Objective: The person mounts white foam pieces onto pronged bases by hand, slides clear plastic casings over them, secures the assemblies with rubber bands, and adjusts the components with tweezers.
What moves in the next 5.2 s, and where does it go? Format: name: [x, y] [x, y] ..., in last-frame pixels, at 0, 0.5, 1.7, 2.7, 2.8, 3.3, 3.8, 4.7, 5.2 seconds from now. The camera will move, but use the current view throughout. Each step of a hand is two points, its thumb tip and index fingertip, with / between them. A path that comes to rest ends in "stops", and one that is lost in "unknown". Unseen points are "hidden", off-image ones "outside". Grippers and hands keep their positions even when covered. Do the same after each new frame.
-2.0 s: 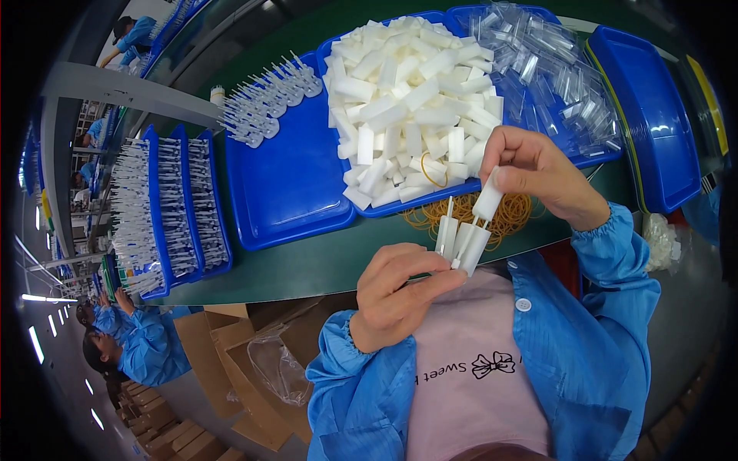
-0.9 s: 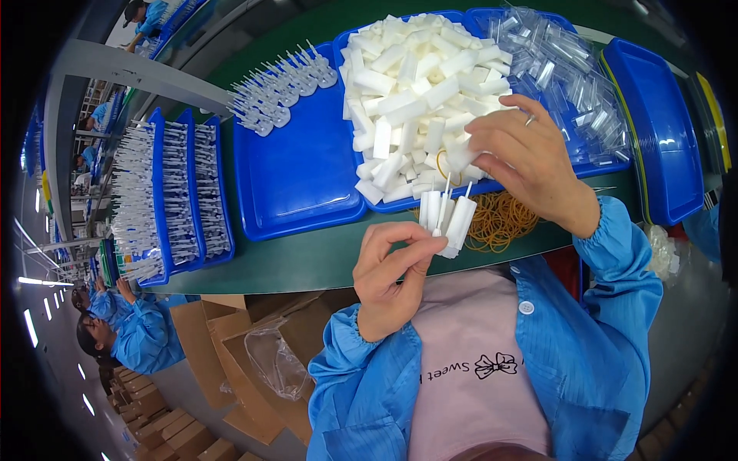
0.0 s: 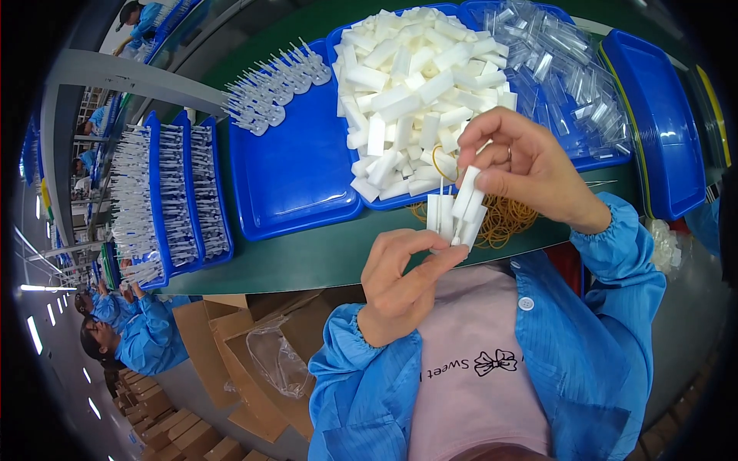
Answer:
white pronged base with foam pieces: [454, 226] [454, 233] [412, 233] [471, 254] [476, 259] [481, 263] [472, 254] [450, 229] [449, 229]
white foam piece: [468, 194] [461, 230] hidden hidden hidden hidden hidden hidden hidden
tan rubber band: [445, 164] [445, 164] [506, 191] hidden hidden hidden hidden hidden hidden
clear plastic casing: hidden hidden hidden [527, 172] [517, 184] [478, 230] [463, 231] hidden hidden
left hand: [430, 271]/[459, 249] [435, 254]/[431, 237] [403, 256]/[393, 246] [443, 277]/[444, 263] [444, 280]/[451, 266] [438, 285]/[452, 267] [444, 280]/[443, 258] [446, 253]/[427, 210] [446, 254]/[431, 213]
right hand: [479, 186]/[466, 154] [472, 232]/[457, 199] [497, 190]/[495, 179] [518, 192]/[495, 169] [506, 221]/[474, 199] [491, 245]/[483, 231] [482, 231]/[484, 220] [545, 212]/[520, 200] [503, 223]/[518, 186]

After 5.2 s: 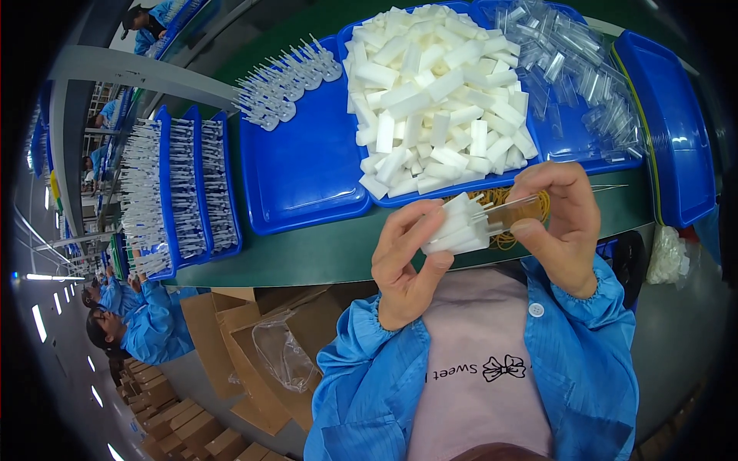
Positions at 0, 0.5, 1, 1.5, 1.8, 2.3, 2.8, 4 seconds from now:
white pronged base with foam pieces: [457, 228] [454, 227] [460, 208] [473, 220] [477, 219] [469, 216] [478, 217] [491, 223]
clear plastic casing: [517, 211] [495, 215] [507, 202] [485, 226] [486, 226] hidden hidden hidden
clear plastic casing: hidden hidden hidden hidden hidden hidden [547, 185] [546, 219]
left hand: [453, 254]/[439, 212] [453, 250]/[444, 214] [442, 232]/[429, 190] [459, 247]/[443, 209] [468, 248]/[452, 211] [448, 242]/[433, 207] [465, 252]/[439, 195] [467, 257]/[484, 221]
right hand: [510, 224]/[527, 187] [492, 233]/[505, 195] [519, 208]/[527, 178] [501, 229]/[515, 212] [498, 228]/[511, 211] [553, 133]/[562, 104] [565, 173]/[556, 166] [561, 228]/[569, 201]

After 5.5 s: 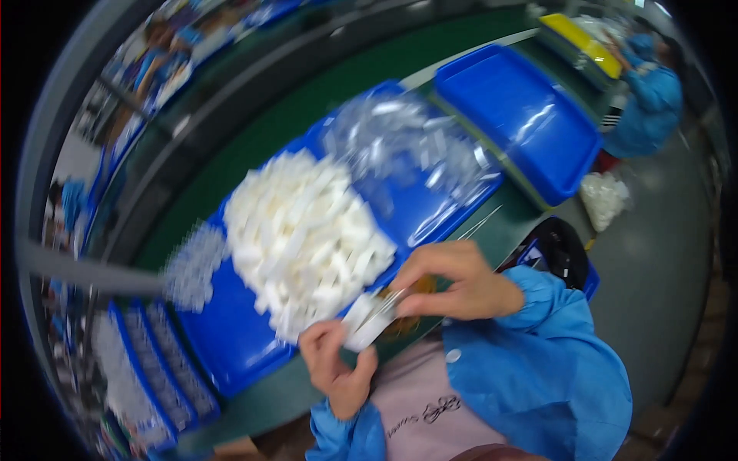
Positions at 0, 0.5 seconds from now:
left hand: [363, 347]/[344, 324] [355, 339]/[324, 311]

